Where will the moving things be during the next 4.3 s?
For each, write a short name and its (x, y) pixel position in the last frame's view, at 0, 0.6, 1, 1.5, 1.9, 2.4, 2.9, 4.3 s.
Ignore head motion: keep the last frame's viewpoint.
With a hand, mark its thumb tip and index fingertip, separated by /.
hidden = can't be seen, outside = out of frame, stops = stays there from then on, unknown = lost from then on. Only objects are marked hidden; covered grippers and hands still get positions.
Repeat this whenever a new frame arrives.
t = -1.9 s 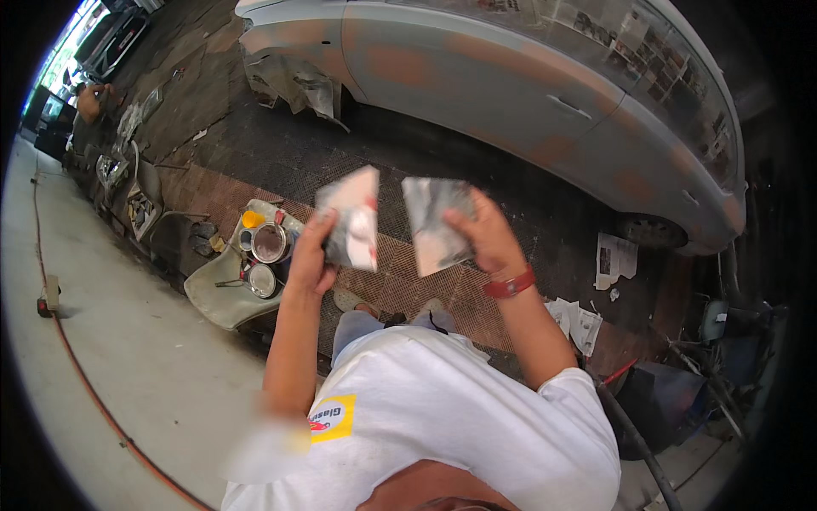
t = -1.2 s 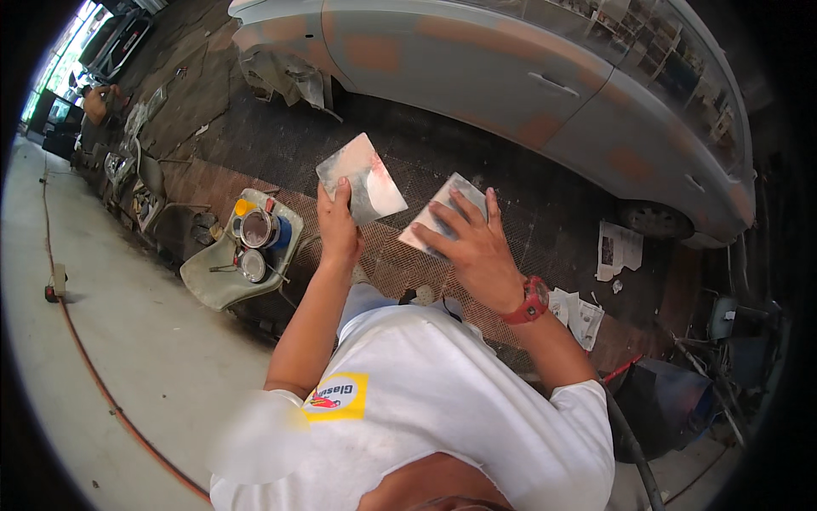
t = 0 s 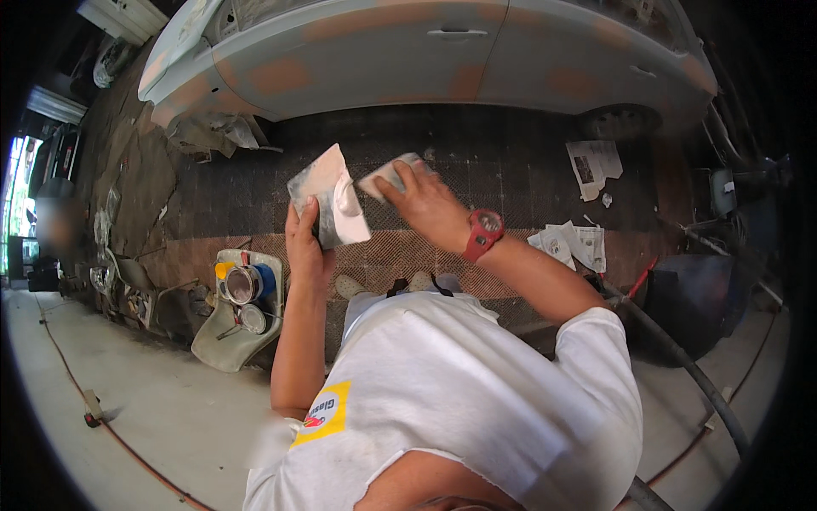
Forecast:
metal putty spreader with pink filler: (329, 197) (304, 197) (337, 217) (306, 203) (312, 213) (301, 207) (312, 210) (330, 208)
stained metal putty spreader: (393, 178) (388, 215) (384, 181) (341, 243) (390, 200) (335, 261) (381, 221) (371, 194)
left hand: (310, 198)/(314, 184) (286, 200)/(292, 188) (311, 216)/(319, 203) (297, 212)/(300, 196) (297, 216)/(294, 200) (291, 220)/(296, 207) (294, 214)/(295, 199) (310, 210)/(315, 193)
right hand: (406, 203)/(376, 180) (390, 211)/(383, 193) (404, 197)/(384, 171) (357, 271)/(323, 254) (393, 229)/(365, 211) (357, 291)/(317, 285) (387, 223)/(374, 192) (388, 229)/(357, 208)

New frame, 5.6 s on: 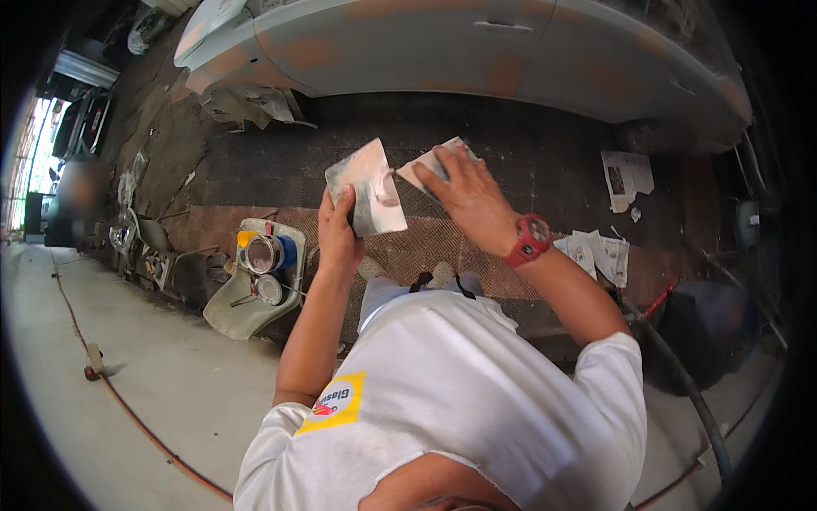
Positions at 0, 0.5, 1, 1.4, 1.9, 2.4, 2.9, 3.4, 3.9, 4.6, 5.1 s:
metal putty spreader with pink filler: (366, 189) (353, 183) (378, 195) (336, 170) (377, 193) (342, 164) (350, 179) (347, 168) (342, 181) (387, 204) (344, 181)
stained metal putty spreader: (437, 167) (413, 201) (427, 166) (414, 239) (442, 159) (381, 217) (441, 164) (376, 232) (406, 196) (426, 160) (380, 225)
left hand: (346, 182)/(350, 171) (335, 188)/(334, 172) (359, 189)/(366, 176) (316, 178)/(314, 163) (350, 191)/(359, 177) (333, 180)/(337, 164) (336, 178)/(333, 161) (333, 177)/(339, 166) (319, 181)/(324, 168) (363, 194)/(371, 173) (330, 185)/(335, 173)
right hand: (448, 193)/(416, 167) (425, 230)/(387, 216) (449, 190)/(428, 151) (410, 228)/(400, 204) (452, 183)/(441, 153) (387, 253)/(358, 241) (433, 201)/(406, 179) (405, 247)/(361, 242) (418, 193)/(408, 160) (452, 175)/(424, 138) (412, 248)/(366, 236)

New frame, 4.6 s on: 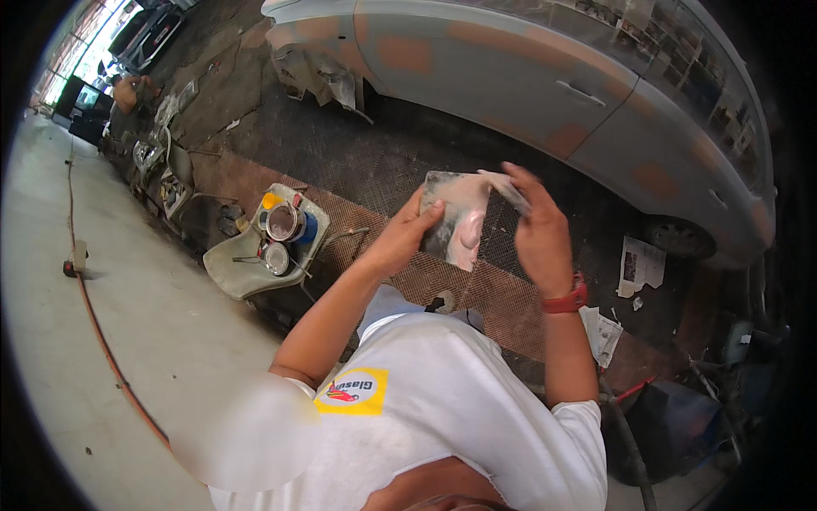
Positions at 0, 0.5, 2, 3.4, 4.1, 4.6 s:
metal putty spreader with pink filler: (454, 217) (419, 181) (423, 187) (441, 193) (439, 204) (448, 198)
stained metal putty spreader: (504, 192) (450, 233) (473, 225) (490, 195) (519, 213) (497, 210)
left hand: (440, 199)/(447, 184) (406, 179)/(412, 171) (410, 186)/(410, 173) (424, 185)/(429, 174) (424, 190)/(433, 180) (441, 194)/(442, 176)
right hand: (521, 213)/(511, 172) (466, 264)/(440, 237) (468, 254)/(440, 234) (493, 232)/(483, 199) (526, 212)/(525, 186) (492, 233)/(470, 205)

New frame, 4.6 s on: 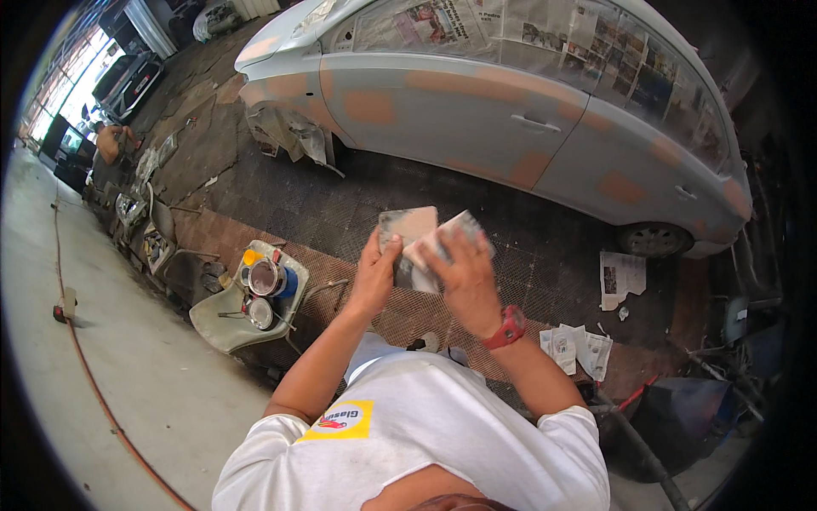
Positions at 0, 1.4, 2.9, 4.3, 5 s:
metal putty spreader with pink filler: (406, 243) (391, 181) (578, 211) (662, 213) (661, 228)
stained metal putty spreader: (449, 248) (392, 216) (604, 272) (674, 229) (684, 239)
left hand: (398, 240)/(399, 224) (376, 187)/(389, 183) (576, 196)/(571, 192) (662, 201)/(661, 204) (661, 213)/(655, 217)
right hand: (448, 269)/(424, 247) (391, 244)/(376, 215) (589, 283)/(586, 257) (673, 244)/(677, 225) (683, 236)/(678, 230)

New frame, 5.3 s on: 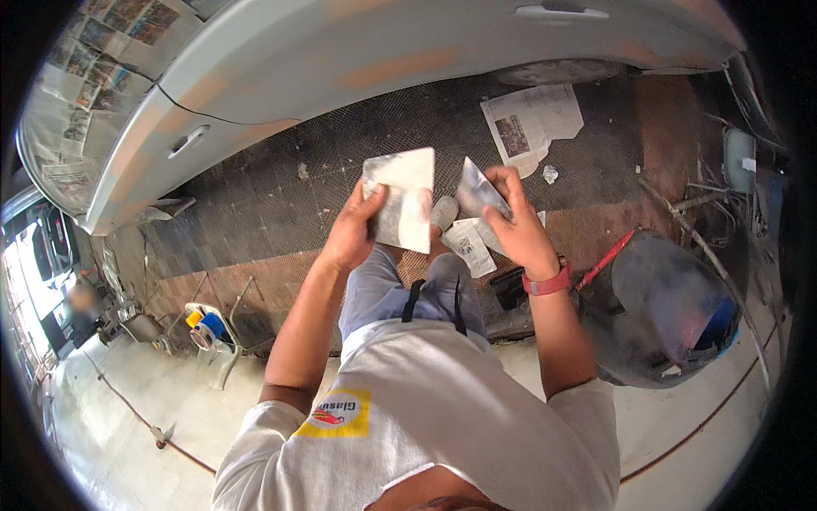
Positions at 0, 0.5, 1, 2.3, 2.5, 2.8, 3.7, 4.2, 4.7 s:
metal putty spreader with pink filler: (398, 198) (375, 152) (374, 138) (388, 139) (382, 136) (386, 147) (380, 139) (335, 150) (330, 167)
stained metal putty spreader: (480, 192) (411, 168) (409, 146) (423, 138) (404, 155) (423, 137) (423, 135) (435, 135) (460, 87)
left hand: (384, 186)/(392, 172) (367, 152)/(367, 146) (365, 140)/(363, 134) (378, 139)/(381, 133) (374, 139)/(374, 131) (378, 145)/(378, 136) (372, 140)/(369, 132) (327, 155)/(326, 149) (321, 171)/(324, 163)
right hand: (480, 211)/(480, 173) (418, 190)/(393, 179) (417, 154)/(399, 148) (426, 146)/(425, 129) (414, 164)/(403, 149) (429, 149)/(415, 136) (427, 147)/(412, 136) (439, 145)/(436, 130) (445, 94)/(443, 84)

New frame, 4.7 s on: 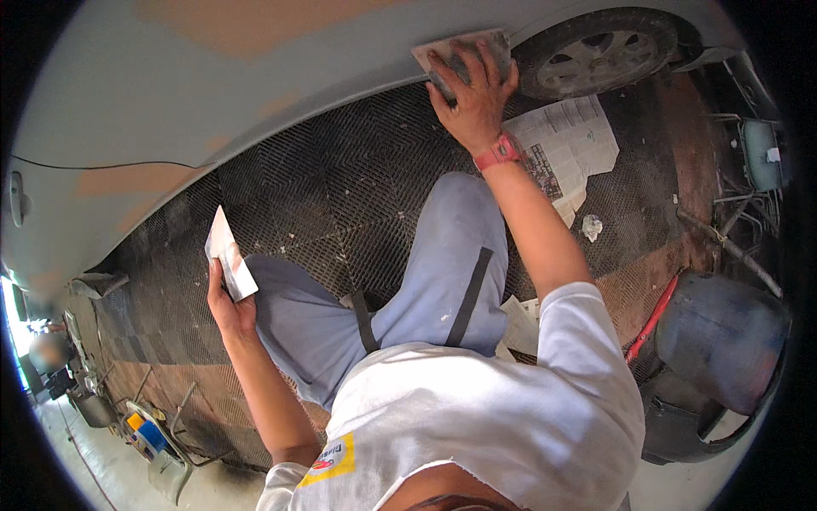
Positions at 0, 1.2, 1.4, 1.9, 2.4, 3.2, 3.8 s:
stained metal putty spreader: (463, 64) (447, 57) (465, 73) (447, 64) (468, 48) (450, 63) (457, 59)
right hand: (434, 85)/(430, 58) (421, 81)/(413, 55) (436, 93)/(432, 67) (425, 90)/(417, 65) (437, 68)/(432, 44) (424, 87)/(418, 61) (430, 81)/(425, 56)

